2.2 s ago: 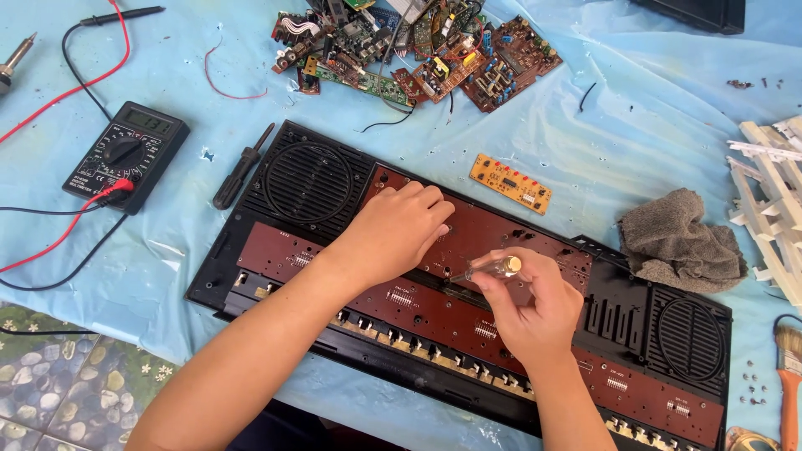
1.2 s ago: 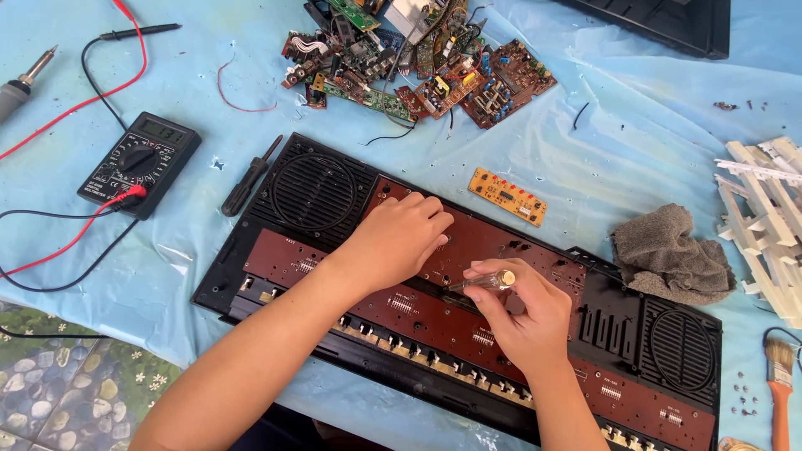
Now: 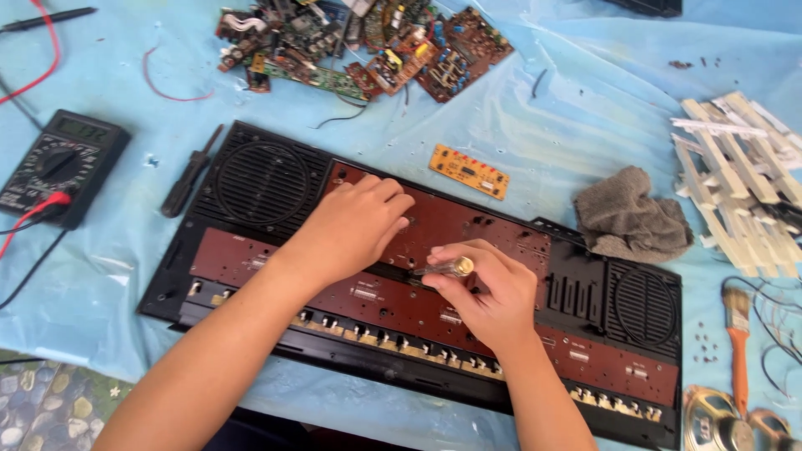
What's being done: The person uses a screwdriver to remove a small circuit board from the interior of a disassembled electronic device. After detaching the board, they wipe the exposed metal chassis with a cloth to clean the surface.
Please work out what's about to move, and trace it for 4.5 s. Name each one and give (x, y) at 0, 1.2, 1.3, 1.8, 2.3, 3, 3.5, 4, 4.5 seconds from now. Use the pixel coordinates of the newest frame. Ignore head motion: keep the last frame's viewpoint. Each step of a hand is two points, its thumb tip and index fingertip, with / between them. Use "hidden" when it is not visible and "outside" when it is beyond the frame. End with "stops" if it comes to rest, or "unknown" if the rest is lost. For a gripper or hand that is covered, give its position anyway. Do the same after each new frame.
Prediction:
clear-handled tester screwdriver: (444, 268) (689, 341) (743, 430) (678, 422) (662, 431) stops
grey cloth: (630, 218) (630, 218) (630, 218) (630, 218) (630, 218) (630, 218) (630, 218) (630, 218) (674, 185)
left hand: (403, 222)/(402, 212) (393, 221)/(398, 200) (391, 221)/(398, 199) (385, 212)/(394, 192) (385, 213)/(394, 195) (388, 213)/(398, 196) (393, 223)/(400, 201) (405, 231)/(409, 207) (409, 228)/(414, 202)
right hand: (425, 269)/(433, 254) (707, 400)/(726, 377) outside/(759, 445) (692, 450)/(702, 443) outside (747, 444)/outside (756, 446)/outside (657, 310)/(655, 292) (736, 195)/(734, 199)

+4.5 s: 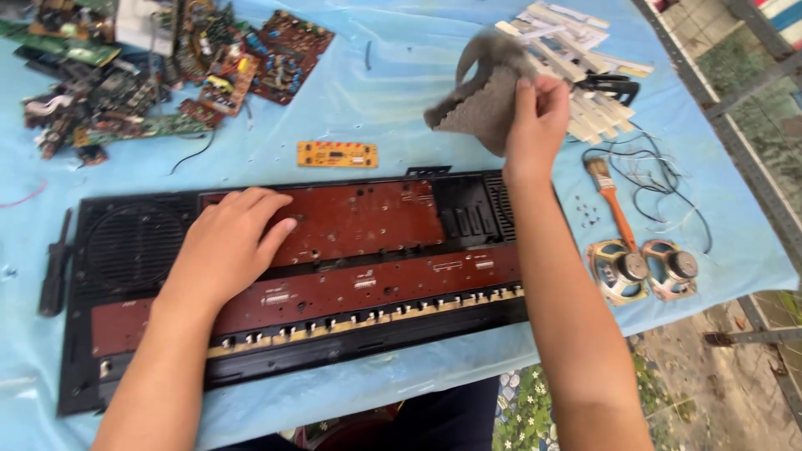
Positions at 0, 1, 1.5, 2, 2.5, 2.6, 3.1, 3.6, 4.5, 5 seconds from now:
grey cloth: (489, 95) (377, 203) (323, 209) (272, 196) (269, 195) (282, 198) (401, 206) (297, 212) (53, 203) (71, 255)
left hand: (289, 222)/(288, 199) (251, 211)/(233, 213) (374, 363)/(340, 335) (377, 364)/(344, 332) (373, 363)/(340, 337) (373, 363)/(338, 339) (371, 365)/(323, 345) (375, 361)/(343, 332) (374, 348)/(346, 325) (359, 330)/(327, 314)
right hand: (526, 84)/(527, 88) (347, 272)/(362, 219) (303, 245)/(311, 242) (228, 235)/(233, 232) (224, 231)/(239, 225) (254, 220)/(266, 216) (435, 232)/(423, 210) (275, 240)/(287, 227) (85, 183)/(63, 165) (139, 266)/(122, 242)

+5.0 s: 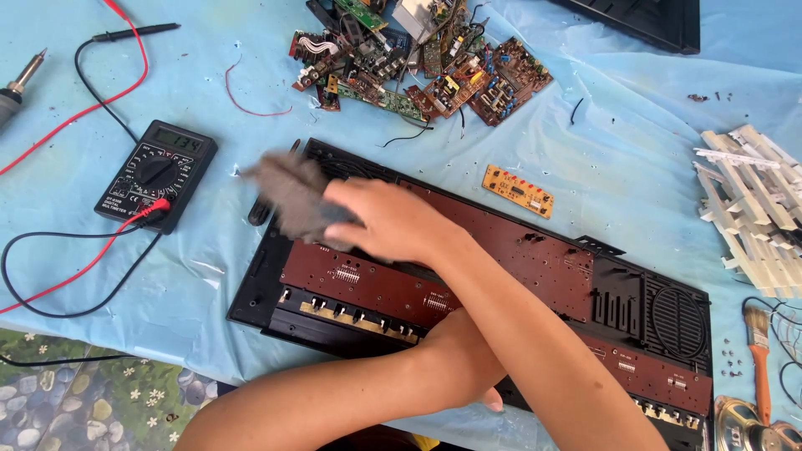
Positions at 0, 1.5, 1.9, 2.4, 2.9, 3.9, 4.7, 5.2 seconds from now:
grey cloth: (298, 195) (527, 215) (603, 268) (498, 290) (436, 236) (296, 327) (350, 160) (339, 123)
left hand: (487, 378)/(459, 346) (491, 413)/(465, 365) (491, 415)/(462, 364) (488, 412)/(465, 365) (493, 414)/(474, 365) (479, 427)/(485, 361) (496, 415)/(472, 371) (496, 416)/(475, 369)
right hand: (341, 229)/(333, 201) (553, 218)/(549, 184) (632, 271)/(632, 258) (509, 277)/(496, 269) (443, 235)/(449, 228) (288, 322)/(286, 299) (342, 194)/(331, 180) (315, 176)/(312, 164)

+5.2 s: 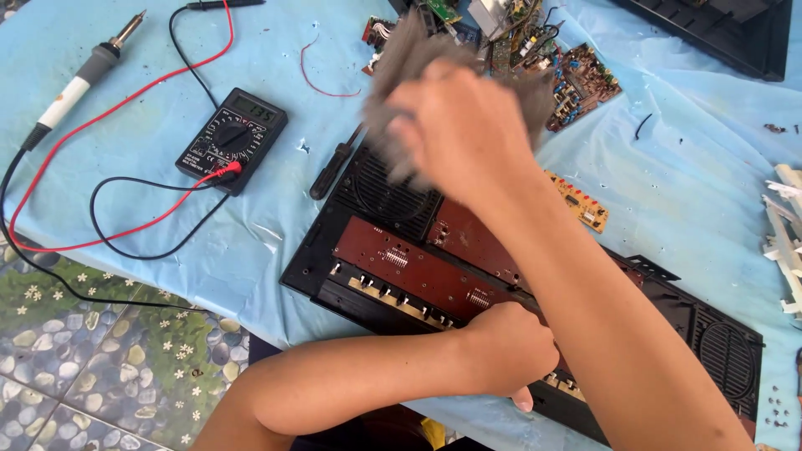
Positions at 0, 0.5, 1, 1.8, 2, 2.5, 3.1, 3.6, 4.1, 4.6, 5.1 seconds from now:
grey cloth: (432, 94) (458, 85) (316, 239) (427, 183) (482, 109) (404, 154) (601, 82) (744, 165) (703, 221) (712, 230) (712, 230)
black-handled screwdriver: (335, 164) (335, 164) (335, 164) (335, 164) (335, 164) (335, 164) (335, 164) (335, 164) (335, 164) (335, 164) (335, 108)
left hand: (529, 411)/(513, 363) (531, 414)/(508, 369) (531, 415)/(515, 367) (533, 410)/(515, 366) (528, 409)/(511, 366) (533, 410)/(527, 362) (528, 413)/(503, 369) (528, 411)/(507, 357) (526, 411)/(504, 357) (485, 198)/(440, 203) (330, 123)/(330, 108)
right hand: (400, 143)/(397, 131) (408, 132)/(396, 126) (353, 203)/(339, 210) (461, 182)/(448, 174) (478, 145)/(469, 122) (438, 171)/(417, 159) (685, 67)/(674, 29) outside (729, 239)/(711, 221) (699, 307)/(678, 301) (768, 337)/(732, 330)

